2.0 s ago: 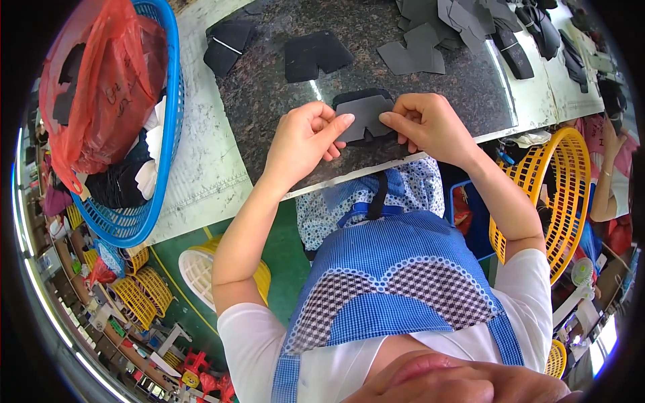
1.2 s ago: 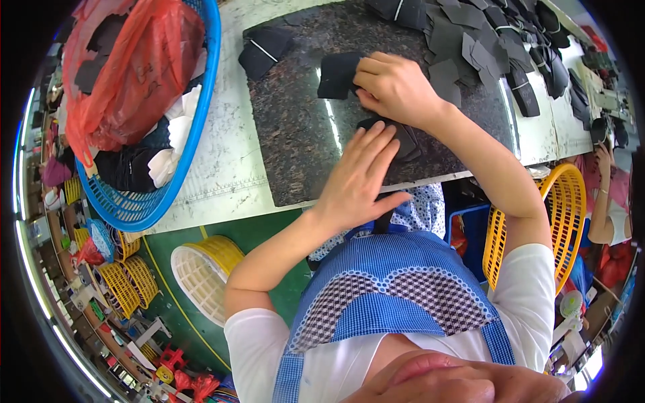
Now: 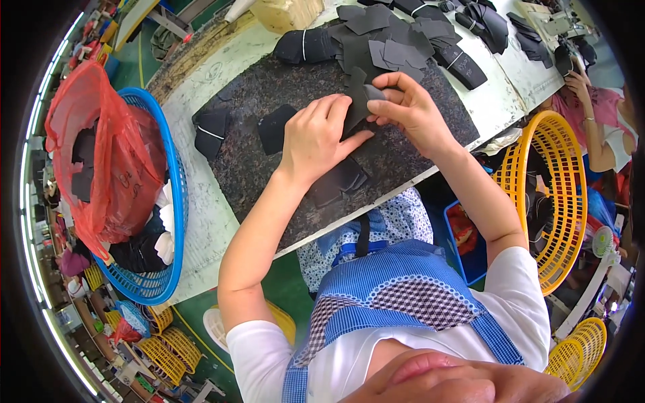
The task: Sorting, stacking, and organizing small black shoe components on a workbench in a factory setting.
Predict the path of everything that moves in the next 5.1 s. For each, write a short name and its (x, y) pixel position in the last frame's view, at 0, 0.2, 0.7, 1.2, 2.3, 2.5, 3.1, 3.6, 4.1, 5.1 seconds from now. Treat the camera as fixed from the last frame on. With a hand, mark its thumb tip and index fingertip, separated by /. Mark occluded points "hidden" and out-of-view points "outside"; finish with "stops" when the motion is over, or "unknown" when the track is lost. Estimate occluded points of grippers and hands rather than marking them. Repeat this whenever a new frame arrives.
grey notched shoe piece: (360, 101) (359, 112) (328, 127) (323, 108) (324, 152) (288, 168) (363, 236) (334, 170) (347, 168) hidden
grey notched shoe piece: hidden hidden hidden hidden (354, 118) (397, 79) hidden hidden hidden hidden
left hand: (361, 126)/(352, 104) (356, 127)/(348, 119) (329, 123)/(333, 118) (310, 121)/(314, 113) (308, 155)/(311, 152) (276, 168)/(278, 181) (353, 248)/(347, 248) (323, 175)/(319, 186) (371, 221)/(343, 167) (358, 210)/(341, 176)
right hand: (373, 106)/(374, 89) (374, 93)/(377, 71) (344, 117)/(348, 104) (349, 130)/(350, 102) (373, 95)/(381, 91) (405, 72)/(411, 59) (372, 227)/(378, 227) (346, 162)/(360, 168) (347, 144)/(357, 127) (389, 121)/(393, 111)

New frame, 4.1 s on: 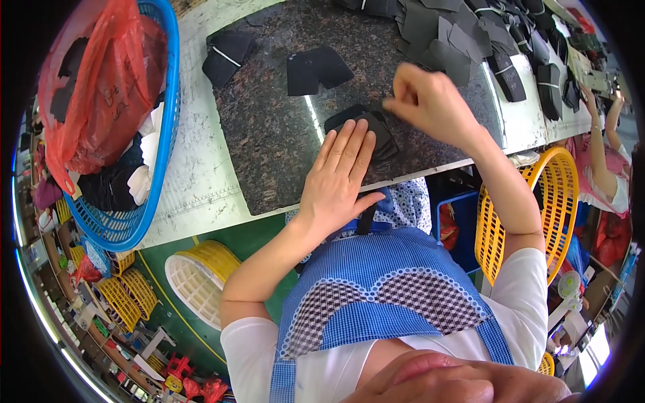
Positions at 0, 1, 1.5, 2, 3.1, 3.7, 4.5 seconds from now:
stack of black and grey shoe pieces: (369, 131) (369, 131) (369, 131) (369, 131) (360, 138) (278, 120) (273, 121)
grey notched shoe piece: hidden (436, 70) (378, 183) (356, 135) (357, 142) (287, 127) hidden
left hand: (383, 197)/(374, 132) (387, 183)/(380, 141) (367, 190)/(359, 200) (350, 141)/(333, 158) (355, 157)/(328, 97) (285, 126)/(279, 108) (288, 127)/(271, 109)
right hand: (385, 109)/(401, 95) (443, 101)/(453, 93) (394, 185)/(402, 197) (373, 131)/(392, 137) (379, 142)/(381, 109) (283, 88)/(300, 96) (257, 16)/(268, 20)

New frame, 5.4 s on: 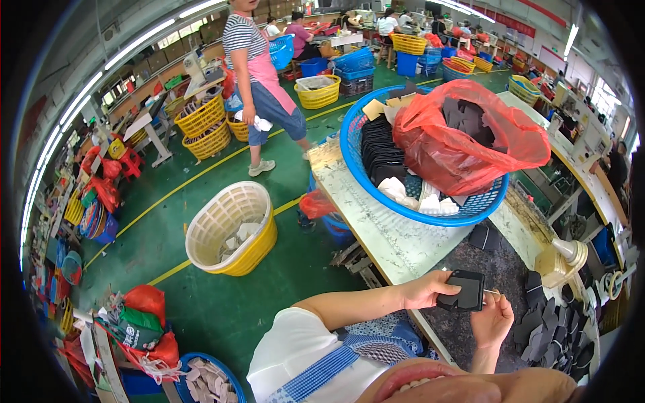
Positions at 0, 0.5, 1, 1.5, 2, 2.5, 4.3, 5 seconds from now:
stack of black and grey shoe pieces: (463, 290) (469, 279) (481, 305) (470, 344) outside (506, 400) stops
bundle of black fabric pieces: (485, 237) (485, 237) (485, 237) (485, 237) (485, 237) (485, 237) (488, 309) (491, 325)
white rubber band: (491, 292) (468, 277) (478, 303) (472, 342) outside (516, 393) outside outside
left hand: (460, 291)/(474, 285) (467, 287)/(473, 276) (474, 306)/(480, 296) (473, 343)/(472, 334) (464, 347)/(470, 343) (476, 234)/(470, 213) (491, 302)/(494, 299) (489, 318)/(494, 311)
right hand: (506, 294)/(496, 295) (458, 316)/(474, 293) (492, 319)/(501, 311) (485, 340)/(477, 341) outside (517, 393)/(520, 390) (508, 314)/(498, 318) (505, 339)/(504, 341)

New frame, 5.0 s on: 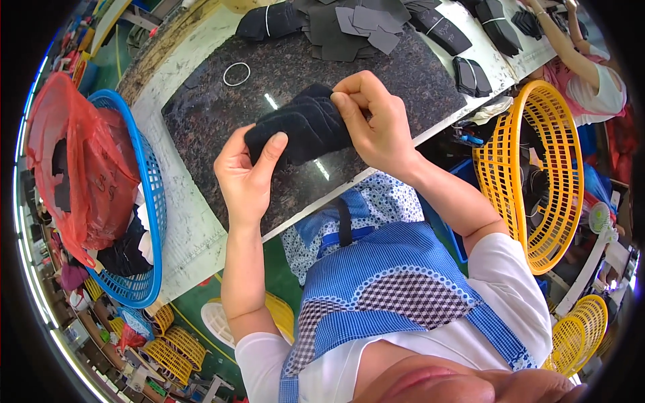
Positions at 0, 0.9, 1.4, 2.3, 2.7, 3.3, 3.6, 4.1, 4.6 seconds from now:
bundle of black fabric pieces: (300, 128) (229, 127) stops
black notched fabric piece: hidden (332, 128) (332, 128) (312, 142) (302, 133) (302, 133) (302, 133) (302, 133) hidden
grey notched shoe piece: hidden (354, 21) (347, 39) (270, 187) (338, 170) (324, 141) (335, 134) stops
black notched fabric piece: hidden hidden hidden hidden hidden hidden hidden (210, 104) (310, 148)
left hand: (284, 138)/(276, 124) (352, 30)/(326, 10) (336, 24)/(340, 34) (253, 208)/(248, 199) (317, 189)/(313, 197) (312, 159)/(299, 157) (353, 204)/(322, 150) (280, 150)/(250, 131) (331, 48)/(329, 14)
right hand: (335, 99)/(340, 97) (369, 39)/(375, 17) (373, 30)/(374, 22) (339, 162)/(329, 147) (354, 163)/(364, 170) (338, 131)/(351, 122) (341, 123)/(344, 105) (237, 92)/(240, 91) (378, 51)/(379, 29)

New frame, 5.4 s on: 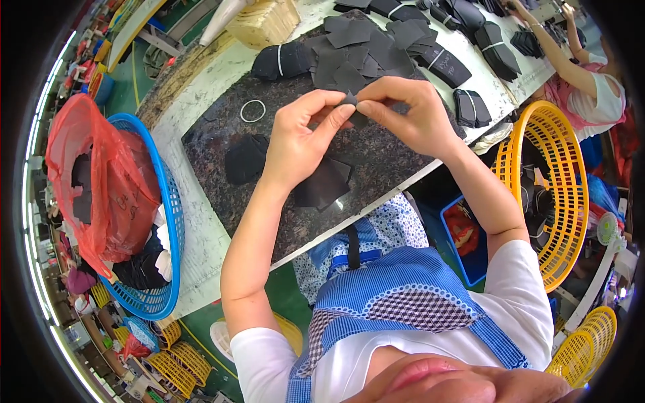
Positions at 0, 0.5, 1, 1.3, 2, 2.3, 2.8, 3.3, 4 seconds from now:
grey notched shoe piece: (352, 108) (293, 134) (257, 226) (251, 221) (295, 209) (259, 225) (336, 253) (292, 184) (350, 249)
grey notched shoe piece: hidden (313, 105) (308, 124) (305, 137) (298, 169) (311, 163) hidden hidden hidden
left hand: (351, 110)/(350, 105) (285, 142)/(287, 145) (244, 206)/(258, 208) (253, 216)/(264, 216) (283, 209)/(289, 213) (251, 228)/(263, 236) (325, 228)/(345, 236) (283, 193)/(287, 199) (337, 237)/(328, 240)
right hand: (364, 109)/(366, 103) (324, 95)/(328, 94) (248, 209)/(254, 201) (256, 201)/(268, 195) (298, 158)/(321, 161) (299, 129)/(320, 141) (359, 250)/(343, 233) (350, 165)/(354, 166) (362, 156)/(367, 151)

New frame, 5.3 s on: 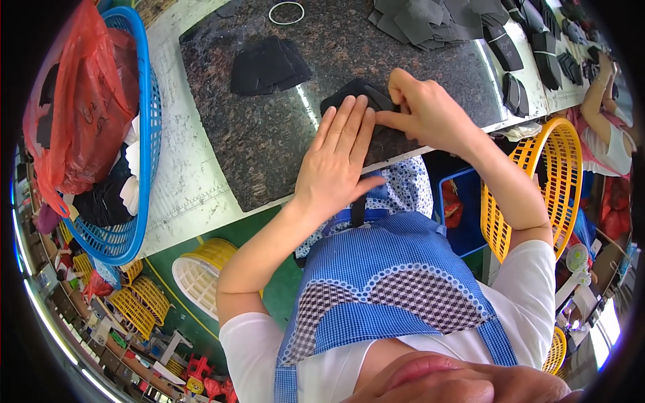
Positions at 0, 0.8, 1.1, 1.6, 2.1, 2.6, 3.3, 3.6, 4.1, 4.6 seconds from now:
grey notched shoe piece: (371, 104) (359, 122) (359, 122) hidden hidden hidden hidden hidden hidden hidden
black notched fabric piece: hidden (274, 69) (375, 96) (349, 115) (349, 115) (349, 115) (349, 115) hidden hidden hidden
grey notched shoe piece: hidden hidden hidden (463, 10) (370, 203) (348, 132) (342, 150) (342, 150) hidden hidden
black notched fabric piece: hidden hidden hidden hidden hidden hidden (281, 60) (343, 112) (349, 124) (349, 124)
grey notched shoe piece: hidden hidden hidden hidden hidden hidden hidden hidden (406, 27) (446, 51)
left hand: (388, 176)/(381, 115) (298, 116)/(281, 104) (310, 119)/(285, 83) (357, 148)/(357, 123) (366, 206)/(362, 204) (342, 131)/(326, 145) (330, 141)/(303, 102) (298, 103)/(282, 84) (401, 52)/outside (406, 83)/(405, 11)
right hand: (383, 116)/(405, 106) (281, 69)/(281, 60) (367, 73)/(362, 54) (433, 29)/(446, 20) (390, 199)/(396, 200) (373, 125)/(390, 135) (291, 58)/(287, 50) (383, 106)/(376, 101) (417, 23)/(425, 3) (467, 70)/(472, 68)

